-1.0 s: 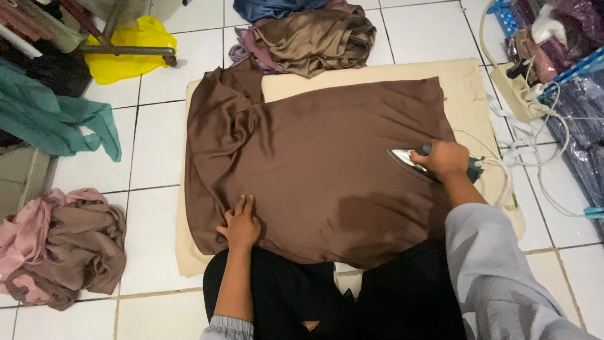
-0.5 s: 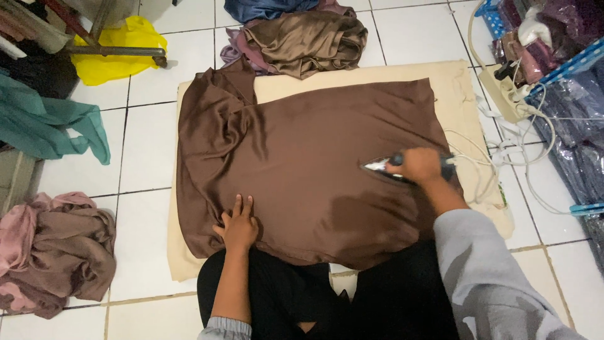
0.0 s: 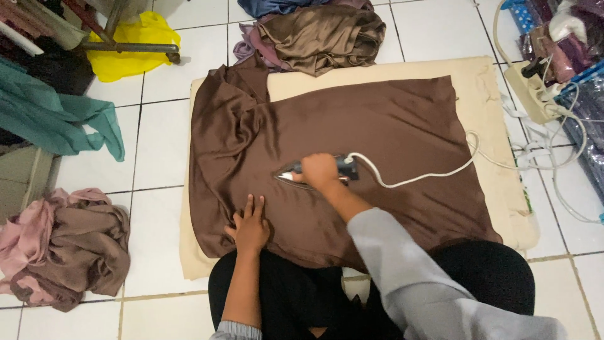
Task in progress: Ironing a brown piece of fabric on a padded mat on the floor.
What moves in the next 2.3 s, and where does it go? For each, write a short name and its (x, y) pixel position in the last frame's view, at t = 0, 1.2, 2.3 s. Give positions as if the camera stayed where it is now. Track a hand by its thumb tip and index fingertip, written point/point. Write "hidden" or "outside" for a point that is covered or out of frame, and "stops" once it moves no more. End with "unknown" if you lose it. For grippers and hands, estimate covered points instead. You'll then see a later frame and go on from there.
corded clothes iron: (317, 173) (471, 158) (446, 140)
right hand: (297, 174)/(312, 172) (446, 145)/(470, 146) (420, 130)/(444, 130)

